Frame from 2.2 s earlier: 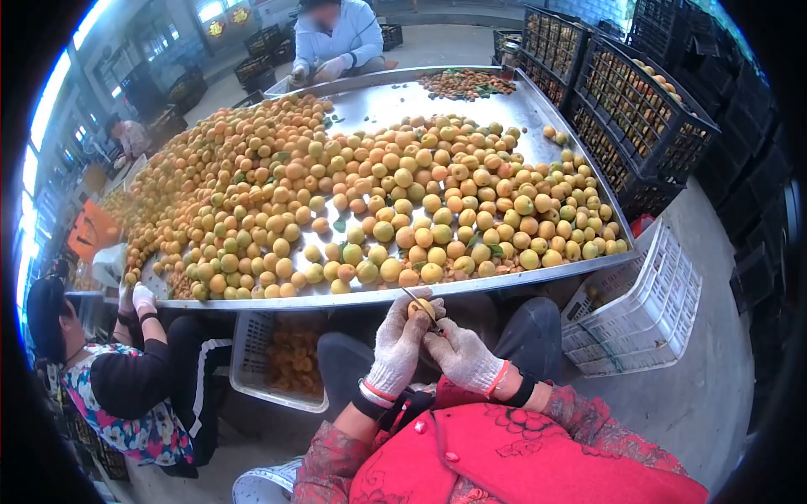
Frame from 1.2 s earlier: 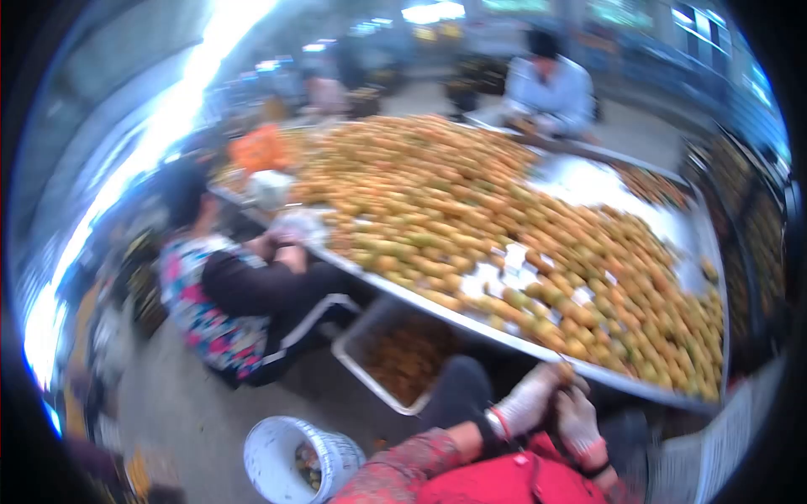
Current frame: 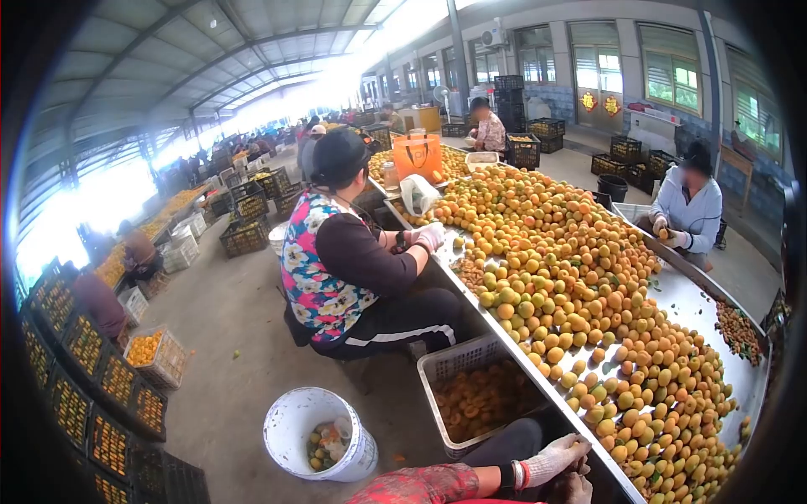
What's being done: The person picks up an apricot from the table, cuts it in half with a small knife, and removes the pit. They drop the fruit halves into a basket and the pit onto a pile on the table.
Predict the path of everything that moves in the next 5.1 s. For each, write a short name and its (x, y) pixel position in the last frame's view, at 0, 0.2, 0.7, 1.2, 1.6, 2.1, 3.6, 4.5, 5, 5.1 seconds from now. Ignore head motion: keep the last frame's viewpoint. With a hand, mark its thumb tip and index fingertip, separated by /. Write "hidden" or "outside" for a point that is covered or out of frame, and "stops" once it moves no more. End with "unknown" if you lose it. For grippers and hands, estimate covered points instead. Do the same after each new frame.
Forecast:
small red-handled knife: hidden hidden (589, 481) (587, 475) (593, 475) (600, 476) (625, 459) (622, 473) stops
orange apricot: (581, 445) (588, 449) (593, 459) (589, 461) (595, 463) (593, 460) (607, 463) hidden hidden hidden
left hand: (591, 443)/(591, 448) (595, 450)/(598, 451) (599, 464)/(606, 460) (594, 463)/(600, 463) (597, 470)/(602, 472) (595, 451)/(601, 452) (605, 464)/(611, 462) (602, 474)/(611, 472) (607, 470)/(618, 475) (608, 470)/(618, 476)
right hand: (574, 473)/(559, 478) (580, 478)/(562, 487) (576, 490)/(580, 480) (575, 487)/(580, 475) (583, 488)/(571, 489) (587, 485)/(589, 481) (618, 454)/(618, 460) (615, 466)/(618, 478) stops

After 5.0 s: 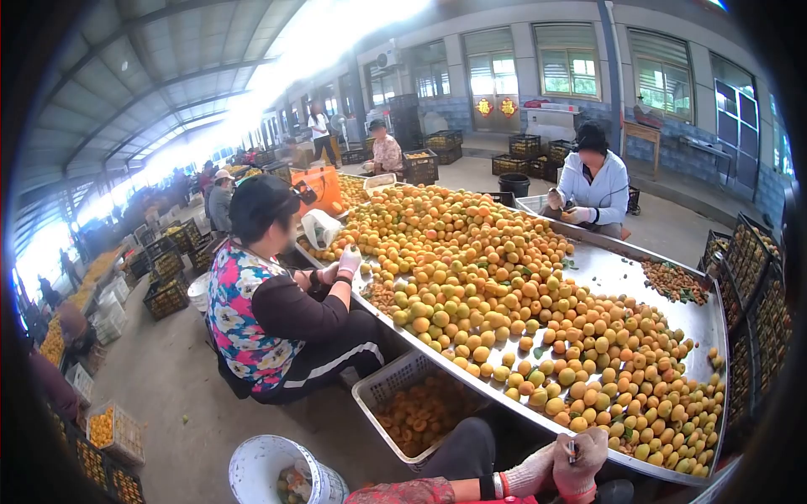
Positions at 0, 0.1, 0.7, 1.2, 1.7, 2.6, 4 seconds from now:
small red-handled knife: (571, 450) (573, 447) (569, 458) (603, 447) (583, 453) stops
left hand: (566, 444)/(581, 445) (567, 443)/(581, 446) (557, 435)/(567, 439) (555, 432)/(568, 439) (560, 442)/(566, 453) (562, 473)/(564, 465) (562, 462)/(570, 437)
right hand: (562, 441)/(573, 447) (563, 439)/(574, 447) (558, 460)/(571, 445) (589, 439)/(582, 441) (558, 460)/(567, 443) (574, 455)/(568, 452) (579, 441)/(573, 443)

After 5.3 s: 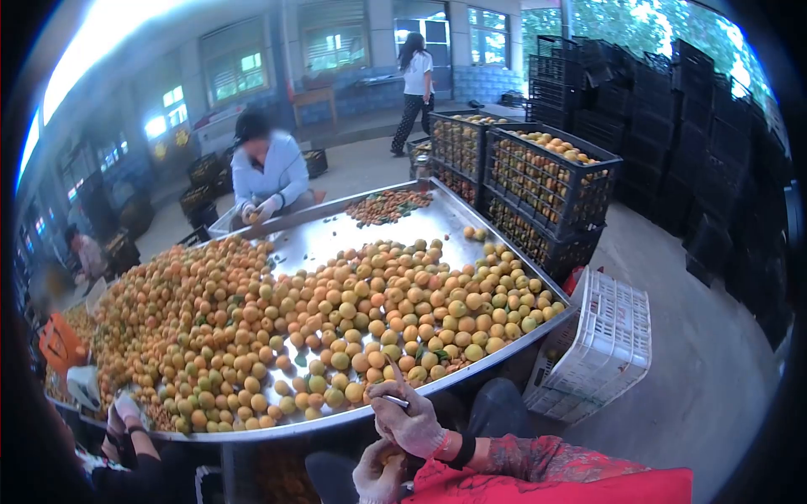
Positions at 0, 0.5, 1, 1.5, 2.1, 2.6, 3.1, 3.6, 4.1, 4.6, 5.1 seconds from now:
small red-handled knife: (400, 394) (425, 378) (428, 410) (392, 422) (409, 363) (380, 374) (357, 383) (377, 403) (389, 423) (402, 430) (403, 456)
orange apricot: (390, 459) (398, 453) (407, 447) (399, 448) (282, 454) hidden hidden hidden hidden hidden hidden
orange apricot: hidden hidden hidden hidden hidden (373, 355) (347, 396) (351, 433) (371, 451) (381, 448) (377, 446)
left hand: (397, 455)/(390, 440) (409, 461)/(401, 440) (399, 445)/(405, 435) (411, 449)/(404, 434) (276, 450)/(280, 443) (270, 450)/(267, 444) (339, 415)/(340, 402) (356, 441)/(349, 420) (372, 452)/(378, 436) (391, 452)/(381, 431) (381, 448)/(378, 433)
right hand: (375, 403)/(370, 392) (400, 379)/(402, 387) (426, 360)/(433, 376) (391, 448)/(387, 425) (393, 354)/(391, 352) (372, 362)/(384, 349) (353, 396)/(350, 392) (378, 417)/(375, 419) (393, 441)/(395, 443) (394, 454)/(385, 436) (399, 477)/(394, 473)

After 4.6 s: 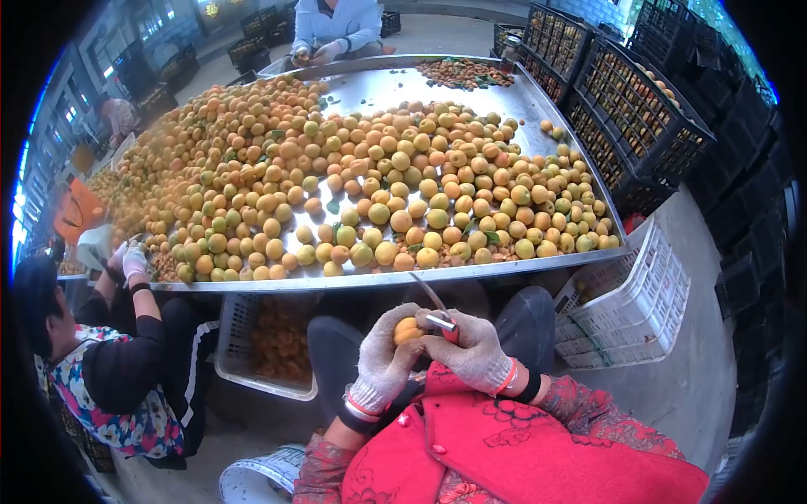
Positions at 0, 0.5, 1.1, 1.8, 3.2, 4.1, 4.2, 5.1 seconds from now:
small red-handled knife: (443, 316) (435, 351) (426, 325) (424, 330) (364, 316) (382, 338) (382, 337) (373, 327)
orange apricot: (410, 333) (405, 329) (406, 338) (405, 342) (337, 335) (336, 328) (338, 327) (351, 321)
left hand: (420, 341)/(415, 311) (411, 333)/(410, 312) (403, 340)/(415, 319) (412, 339)/(412, 329) (333, 339)/(337, 307) (334, 342)/(341, 303) (337, 340)/(343, 303) (330, 320)/(365, 303)
right hand: (425, 345)/(420, 319) (422, 378)/(417, 371) (430, 345)/(432, 346) (422, 353)/(424, 352) (359, 337)/(364, 350) (382, 358)/(396, 352) (382, 358)/(396, 352) (374, 351)/(384, 343)

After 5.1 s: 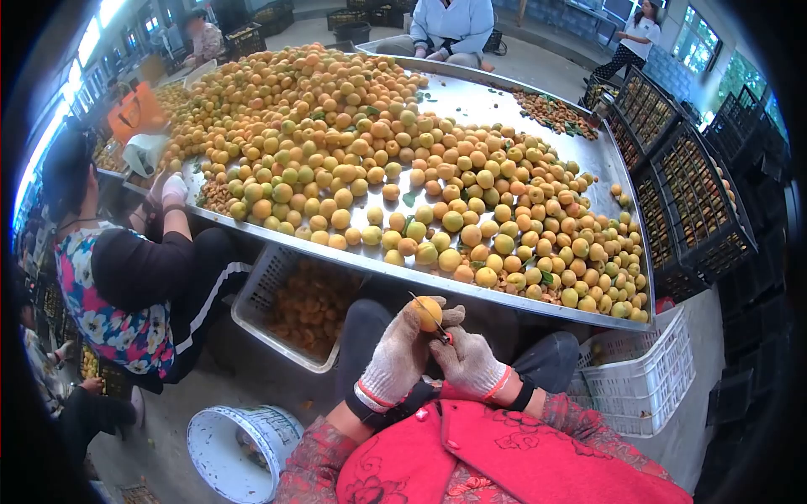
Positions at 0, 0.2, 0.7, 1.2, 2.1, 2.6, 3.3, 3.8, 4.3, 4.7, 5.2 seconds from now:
small red-handled knife: (436, 325) (438, 329) (446, 303) (450, 298) (447, 319) (454, 322) (458, 329) (469, 328) (495, 303) (502, 299) (504, 298)
orange apricot: (426, 314) (423, 313) (423, 310) (431, 302) (440, 310) (449, 308) (447, 313) (450, 311) (483, 304) (483, 305) hidden
left hand: (409, 307)/(441, 301) (421, 316)/(438, 296) (429, 309)/(427, 286) (443, 310)/(431, 281) (425, 302)/(452, 300) (425, 293)/(463, 301) (450, 306)/(459, 309) (450, 309)/(460, 303) (474, 315)/(490, 304) (471, 317)/(476, 298) (478, 318)/(488, 316)
right hand: (431, 348)/(440, 344) (432, 349)/(443, 341) (447, 329)/(442, 331) (450, 325)/(440, 312) (442, 341)/(445, 341) (445, 343)/(451, 340) (458, 352)/(455, 371) (462, 348)/(464, 355) (483, 313)/(485, 310) (485, 301)/(486, 306) (487, 298)/(490, 302)

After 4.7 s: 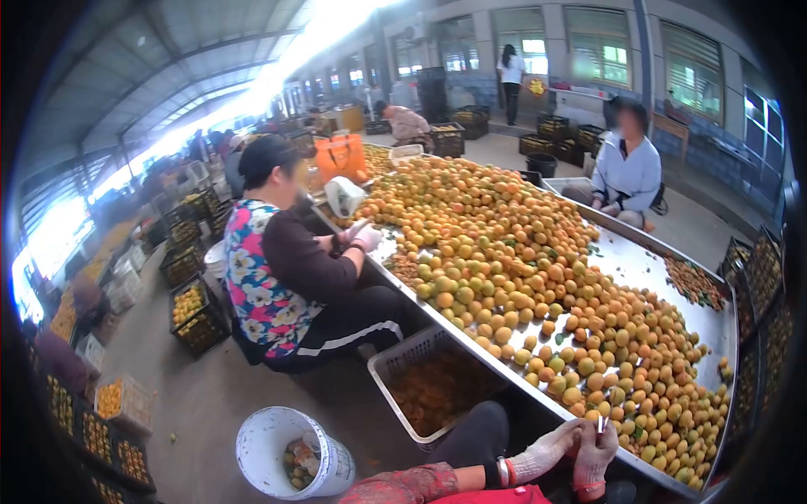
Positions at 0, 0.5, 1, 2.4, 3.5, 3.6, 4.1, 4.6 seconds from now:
small red-handled knife: (601, 426) (604, 424) (603, 419) (583, 429) (601, 422) (598, 422) (588, 437) hidden
left hand: (575, 432)/(584, 422) (578, 436)/(585, 439) (576, 433)/(584, 432) (572, 438)/(584, 446) (585, 431)/(601, 427) (583, 428)/(598, 425) (586, 436)/(600, 439) (600, 448)/(612, 443)
right hand: (589, 425)/(589, 428) (593, 420)/(593, 425) (592, 416)/(592, 424) (591, 430)/(598, 436) (588, 419)/(598, 431) (586, 420)/(596, 431) (585, 426)/(592, 435) (596, 432)/(600, 442)

